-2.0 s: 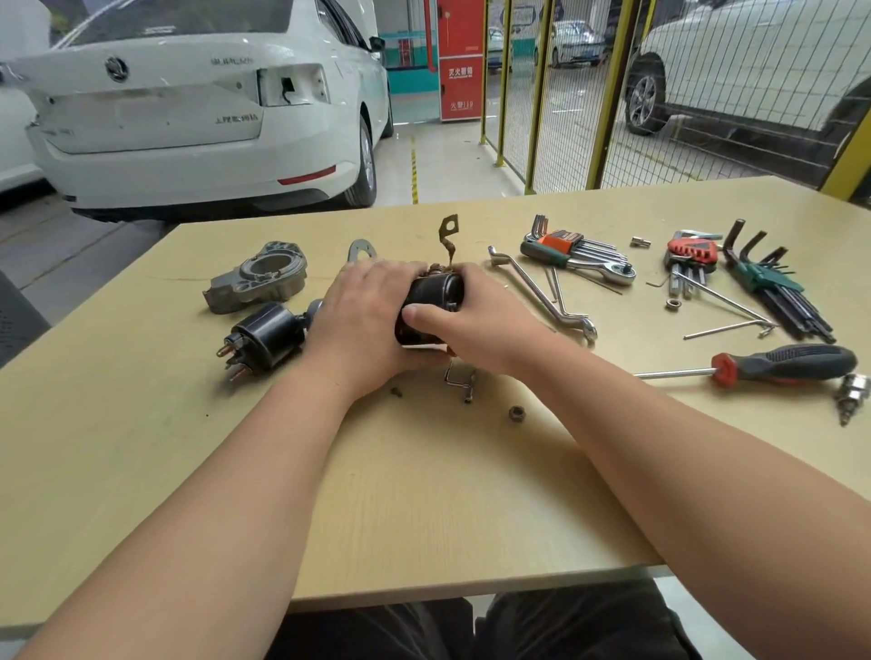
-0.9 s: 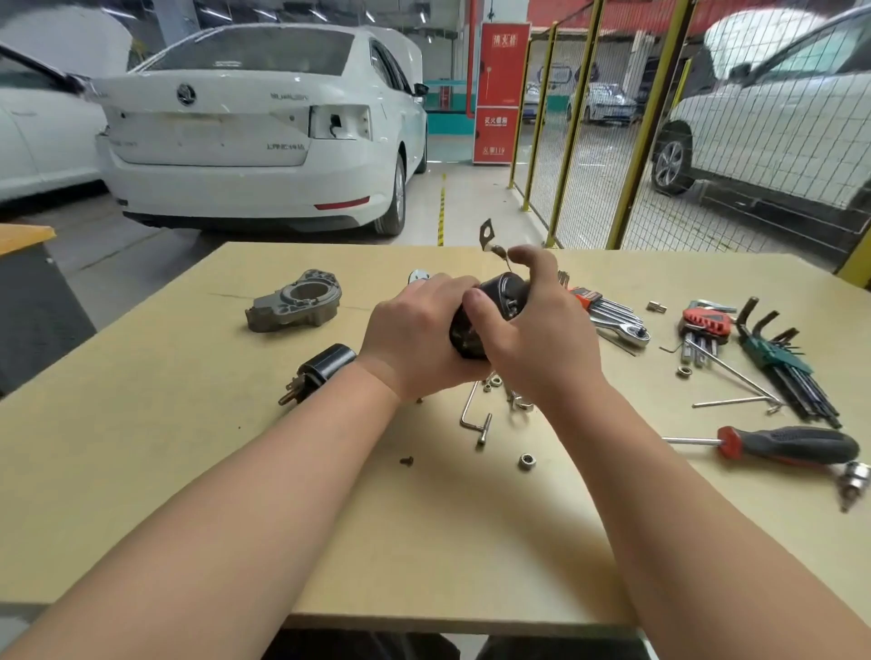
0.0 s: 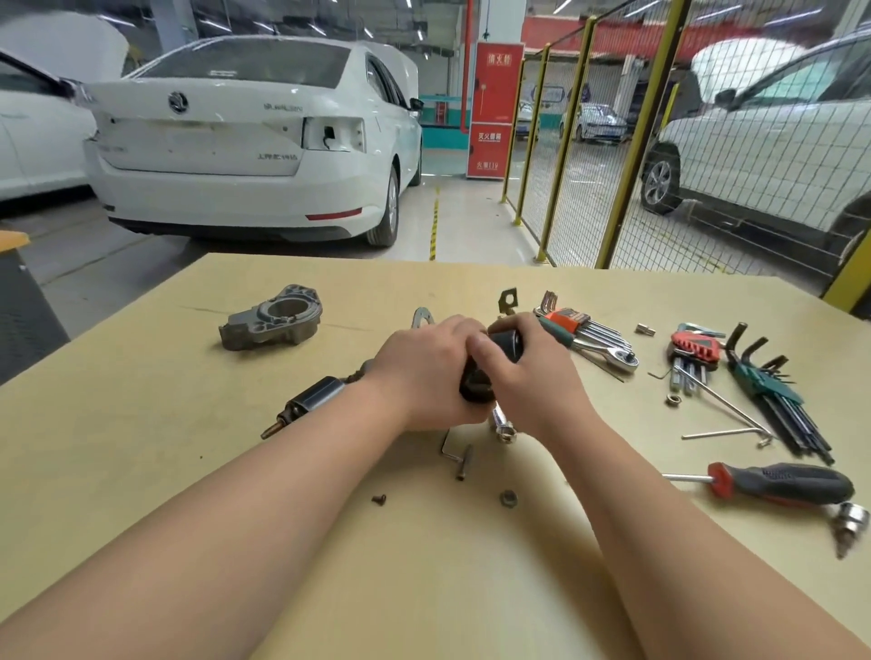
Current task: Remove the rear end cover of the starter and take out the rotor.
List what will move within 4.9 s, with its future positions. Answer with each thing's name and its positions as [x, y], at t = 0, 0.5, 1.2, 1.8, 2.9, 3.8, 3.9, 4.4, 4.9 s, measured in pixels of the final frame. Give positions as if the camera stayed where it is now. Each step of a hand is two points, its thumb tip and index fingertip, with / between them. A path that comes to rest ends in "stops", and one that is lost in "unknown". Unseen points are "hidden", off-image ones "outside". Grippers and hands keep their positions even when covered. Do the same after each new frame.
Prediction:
black cylindrical starter motor body: [470, 365] [470, 357] [412, 311] [298, 290] [331, 297] [327, 305] [337, 305] [314, 291] [277, 305]
round black end cover: [501, 351] [514, 332] [522, 348] [413, 402] stops
pinion drive assembly with metal plate: [422, 320] [397, 306] [359, 284] [343, 367] [351, 372] [327, 375] [332, 375] [334, 369] [338, 343]
thin black ring with tabs: hidden hidden [443, 303] [268, 248] [304, 247] [327, 259] [334, 252] hidden hidden
left hand: [494, 395]/[486, 339] [492, 389]/[472, 338] [453, 343]/[425, 289] [315, 278]/[329, 269] [372, 309]/[349, 266] [269, 252]/[353, 262] [278, 245]/[361, 258] [306, 238]/[324, 254] [212, 249]/[284, 268]
right hand: [469, 337]/[484, 335] [491, 308]/[495, 321] [488, 346]/[499, 331] [362, 297]/[358, 262] [326, 263]/[307, 223] [334, 237]/[326, 206] [341, 230]/[333, 207] [440, 356]/[434, 351] [294, 379]/[336, 281]

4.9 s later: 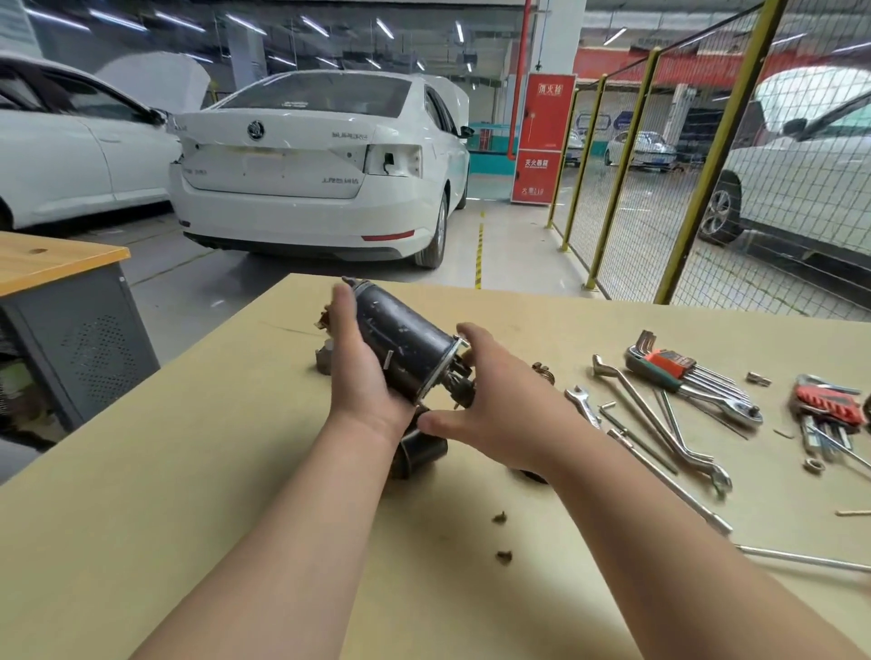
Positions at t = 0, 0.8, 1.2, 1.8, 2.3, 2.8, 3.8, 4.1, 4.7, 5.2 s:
black cylindrical starter motor body: [397, 337] [401, 341] [411, 340] [418, 345] [430, 341] [457, 341] [516, 358] [455, 356] [441, 353] [455, 350]
pinion drive assembly with metal plate: [459, 381] [454, 385] [480, 445] [487, 453] [500, 436] [499, 383] [584, 436] [528, 450] [524, 408] [530, 435]
left hand: [348, 281]/[402, 299] [367, 286]/[420, 309] [364, 282]/[429, 303] [374, 287]/[451, 314] [428, 273]/[438, 302] [479, 294]/[475, 321] [509, 302]/[540, 318] [424, 297]/[474, 312] [418, 292]/[444, 308] [422, 293]/[479, 308]
right hand: [418, 417]/[456, 316] [438, 395]/[473, 360] [453, 422]/[469, 326] [454, 409]/[435, 420] [459, 439]/[475, 456] [474, 413]/[486, 451] [561, 445]/[566, 478] [519, 458]/[516, 484] [494, 453]/[534, 453] [505, 434]/[527, 459]

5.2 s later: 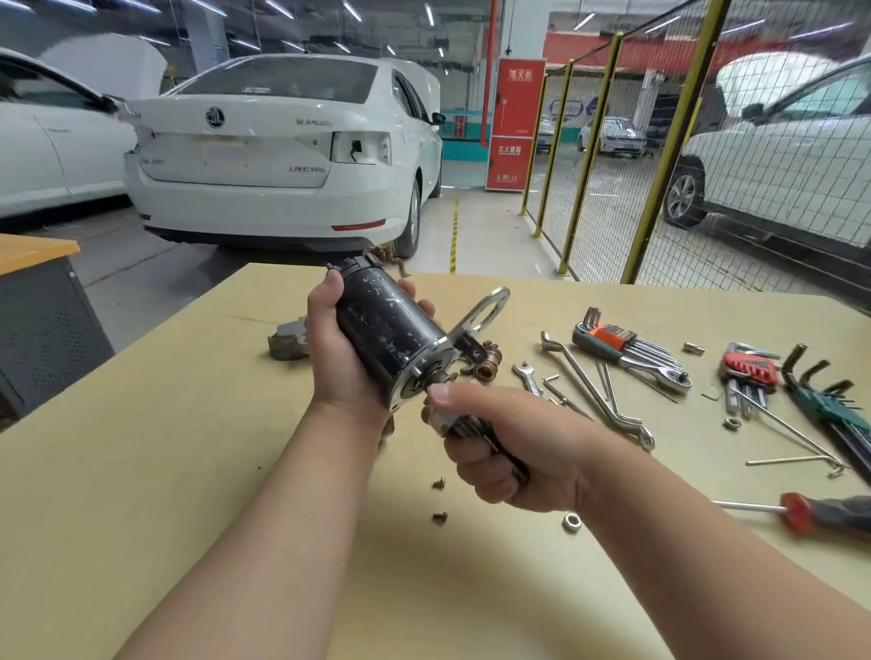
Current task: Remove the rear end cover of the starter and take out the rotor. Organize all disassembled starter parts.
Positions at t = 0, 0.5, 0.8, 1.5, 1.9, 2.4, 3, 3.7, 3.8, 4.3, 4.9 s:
black cylindrical starter motor body: [385, 327] [398, 332] [436, 332] [412, 338] [421, 333] [352, 325] [298, 362] [292, 366] [290, 369] [246, 376] [249, 377]
pinion drive assembly with metal plate: [449, 401] [451, 395] [495, 417] [470, 394] [485, 388] [522, 404] [408, 361] [397, 371] [402, 362] stops
black solenoid with copper terminals: [395, 483] [395, 483] [395, 483] [395, 483] [395, 483] [395, 483] [395, 483] [395, 483] [395, 483] [342, 402] [329, 408]
left hand: [350, 272]/[408, 285] [382, 270]/[404, 294] [407, 272]/[453, 294] [402, 274]/[430, 294] [395, 272]/[426, 288] [310, 272]/[348, 285] [313, 321]/[292, 302] [329, 371]/[282, 323] [329, 371]/[283, 330] [279, 374]/[243, 342] [281, 380]/[227, 342]
right hand: [425, 401]/[449, 424] [424, 418]/[453, 452] [466, 411]/[456, 429] [454, 420]/[468, 450] [495, 429]/[506, 458] [533, 443]/[540, 461] [417, 369]/[432, 379] [396, 345]/[413, 365] [341, 419]/[368, 393] [301, 388]/[353, 353] [462, 434]/[469, 381]

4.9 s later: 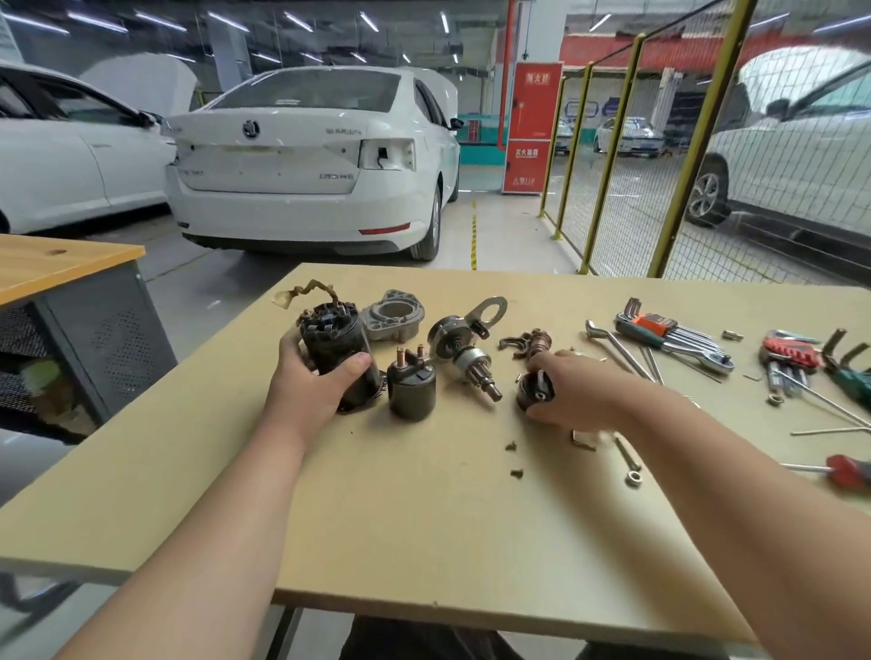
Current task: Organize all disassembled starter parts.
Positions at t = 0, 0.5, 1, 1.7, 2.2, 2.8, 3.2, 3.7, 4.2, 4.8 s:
round black end cover: [536, 391] [413, 436] [387, 434] [354, 431] stops
thin black ring with tabs: hidden hidden [502, 458] [474, 450] [455, 444] stops
short silver combination wrench: [587, 382] [587, 382] [587, 382] [587, 382] [588, 369] [619, 357] hidden hidden hidden [645, 367]
left hand: [366, 357]/[316, 326] [388, 425]/[391, 393] [488, 457]/[491, 412] [472, 434]/[472, 417] [569, 392]/[567, 382] [585, 381]/[572, 381] [571, 365]/[596, 386] [564, 366]/[581, 378] [498, 366]/[501, 352] [533, 334]/[534, 355]
right hand: [525, 406]/[527, 362] [390, 465]/[406, 387] [537, 455]/[528, 409] [497, 400]/[491, 402] [632, 399]/[638, 409] [624, 387]/[632, 385] [596, 352]/[600, 368] [590, 364]/[605, 364] [603, 354]/[595, 369] [649, 373]/[649, 401]

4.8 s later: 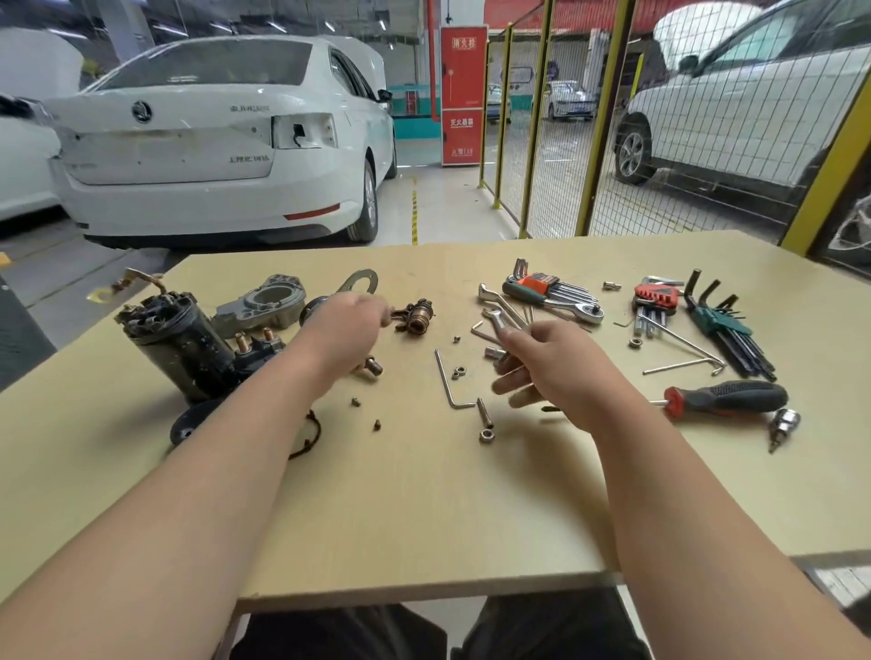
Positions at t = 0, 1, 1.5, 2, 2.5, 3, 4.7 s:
silver L-shaped hex key: [446, 384] [446, 384] [446, 384] [446, 384] [446, 384] [416, 369] [378, 380]
left hand: [383, 305]/[388, 327] [355, 325]/[388, 347] [279, 304]/[291, 305] [314, 315]/[340, 330] [345, 323]/[383, 359] [356, 356]/[344, 368] [365, 382]/[370, 381]
right hand: [498, 332]/[500, 359] [362, 318]/[365, 345] [338, 308]/[351, 329] [373, 340]/[380, 345] [355, 349]/[348, 353] [440, 376]/[458, 379] [421, 343]/[441, 342]

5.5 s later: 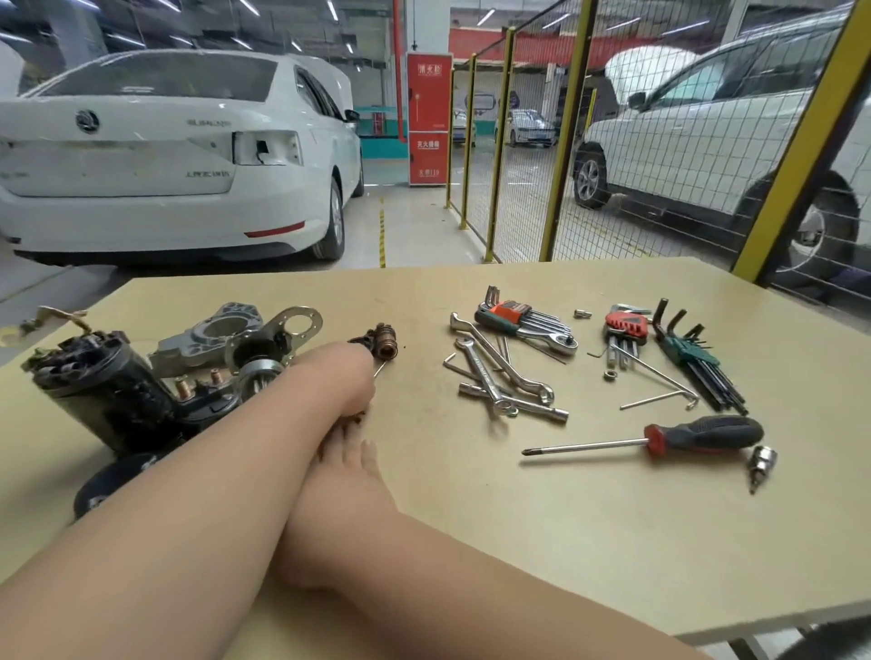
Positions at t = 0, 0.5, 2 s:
copper plunger with fork lever: [377, 342] [372, 338] [290, 389]
left hand: [360, 380]/[357, 382] [324, 343]/[322, 360] [234, 417]/[260, 418]
right hand: [291, 519]/[319, 414] [365, 387]/[358, 347] [364, 361]/[353, 349]

